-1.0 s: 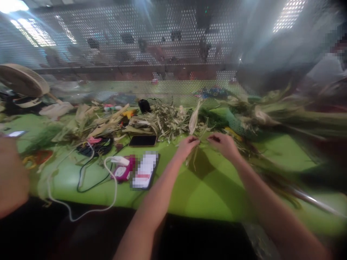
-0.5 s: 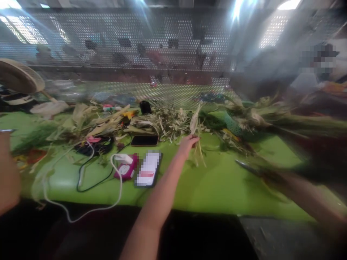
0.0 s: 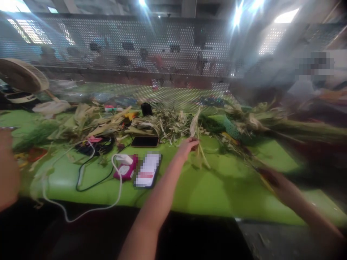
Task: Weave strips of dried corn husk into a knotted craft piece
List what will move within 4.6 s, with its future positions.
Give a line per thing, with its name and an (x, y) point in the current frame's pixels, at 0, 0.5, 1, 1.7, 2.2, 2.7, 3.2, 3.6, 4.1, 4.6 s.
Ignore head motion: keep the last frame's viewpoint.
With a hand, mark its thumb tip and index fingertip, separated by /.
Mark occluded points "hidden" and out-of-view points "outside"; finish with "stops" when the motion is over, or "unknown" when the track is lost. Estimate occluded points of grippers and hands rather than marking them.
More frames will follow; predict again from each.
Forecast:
knotted corn husk strips: (199, 146) (201, 146) (201, 147) (204, 150) (202, 147) (208, 136) (216, 136) (211, 142) (199, 140) (205, 140)
yellow-handled scissors: (261, 176) (222, 162) (219, 160) (217, 160) (229, 163) hidden hidden hidden (261, 171) (261, 171)
left hand: (200, 142)/(198, 142) (202, 143)/(200, 142) (202, 143)/(200, 141) (204, 144)/(201, 143) (201, 140)/(196, 141) (200, 138)/(196, 136) (193, 138)/(191, 128) (210, 149)/(212, 155) (200, 137)/(202, 142) (206, 140)/(204, 147)
right hand: (256, 178)/(252, 169) (222, 167)/(218, 159) (218, 163)/(215, 157) (214, 162)/(211, 159) (226, 163)/(224, 159) (227, 155)/(225, 152) (220, 132)/(220, 136) (215, 138)/(214, 143) (205, 150)/(208, 157) (218, 139)/(212, 149)

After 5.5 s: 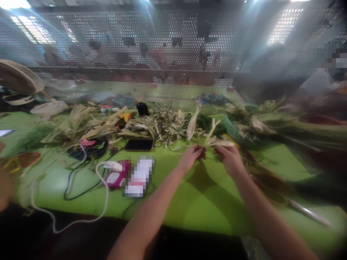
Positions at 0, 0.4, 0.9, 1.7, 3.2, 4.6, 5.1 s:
knotted corn husk strips: (205, 146) (201, 149) (205, 150) (209, 153) stops
left hand: (204, 149)/(204, 152) (201, 146)/(200, 149) (203, 150)/(203, 154) (209, 155)/(208, 157) (209, 155)/(208, 159) (208, 157)/(207, 161) (211, 159)/(209, 160)
right hand: (217, 145)/(213, 146) (207, 155)/(203, 154) (206, 154)/(204, 154) (214, 146)/(214, 147) (212, 148)/(211, 150) (213, 150)/(217, 148) (209, 149)/(211, 151)

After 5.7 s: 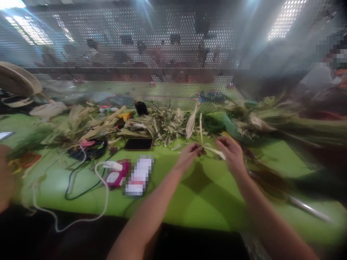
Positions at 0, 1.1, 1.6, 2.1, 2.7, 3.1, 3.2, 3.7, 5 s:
knotted corn husk strips: (204, 147) (203, 145) (204, 147) (203, 146) (197, 145) (200, 146) (203, 146) (206, 145) (198, 146)
left hand: (204, 148)/(203, 150) (202, 146)/(204, 145) (205, 148)/(204, 150) (202, 146)/(204, 146) (196, 143)/(197, 142) (202, 147)/(202, 149) (203, 149)/(204, 150) (204, 151)/(205, 149) (198, 146)/(195, 151)
right hand: (216, 143)/(214, 141) (209, 146)/(208, 146) (206, 147)/(210, 147) (210, 144)/(211, 148) (203, 154)/(199, 151) (207, 151)/(201, 147) (208, 147)/(204, 145) (207, 144)/(207, 146) (203, 154)/(204, 148)

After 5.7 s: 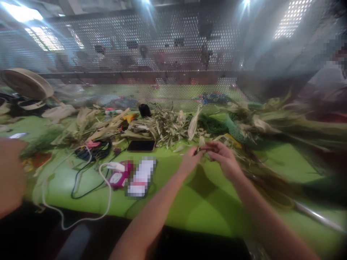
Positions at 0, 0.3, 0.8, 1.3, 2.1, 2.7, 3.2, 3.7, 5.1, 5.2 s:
knotted corn husk strips: (202, 147) (202, 147) (202, 149) (204, 150) (204, 151) (204, 150) (202, 153) (209, 155) (205, 148) (206, 147)
left hand: (205, 151)/(203, 154) (202, 149)/(201, 154) (204, 150)/(203, 156) (204, 152)/(201, 157) (203, 154)/(200, 158) (205, 154)/(202, 157) (204, 158)/(204, 162) (210, 166)/(212, 167) (203, 147)/(204, 149) (206, 149)/(206, 150)
right hand: (208, 152)/(207, 145) (209, 150)/(210, 150) (218, 144)/(213, 146) (207, 154)/(207, 156) (206, 152)/(208, 153) (209, 152)/(209, 155) (206, 155)/(202, 152) (208, 154)/(207, 155) (211, 149)/(211, 146) (211, 148)/(212, 148)

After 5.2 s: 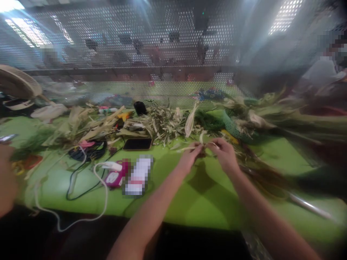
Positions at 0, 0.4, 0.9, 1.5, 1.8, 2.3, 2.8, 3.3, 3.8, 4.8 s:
left hand: (203, 146)/(203, 147) (193, 161)/(212, 148) (193, 144)/(209, 150) (206, 149)/(209, 155) (200, 143)/(201, 149) (202, 145)/(203, 152) (210, 152)/(210, 153) (200, 147)/(199, 151) (205, 150)/(203, 154) (209, 152)/(209, 155)
right hand: (208, 145)/(208, 144) (214, 141)/(215, 143) (213, 145)/(213, 145) (217, 140)/(218, 140) (204, 148)/(206, 143) (205, 147)/(206, 147) (210, 144)/(213, 146) (206, 148)/(208, 150) (206, 146)/(208, 148) (208, 143)/(208, 144)

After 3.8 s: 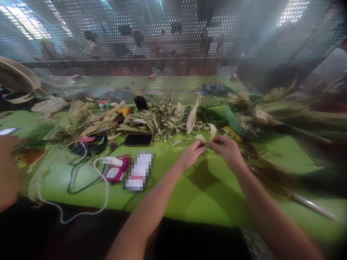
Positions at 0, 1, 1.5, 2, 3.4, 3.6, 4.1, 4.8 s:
left hand: (207, 147)/(205, 150) (211, 149)/(210, 152) (203, 142)/(201, 147) (203, 145)/(202, 143) (205, 145)/(205, 147) (202, 142)/(203, 144) (204, 146)/(206, 142) (205, 147)/(204, 143)

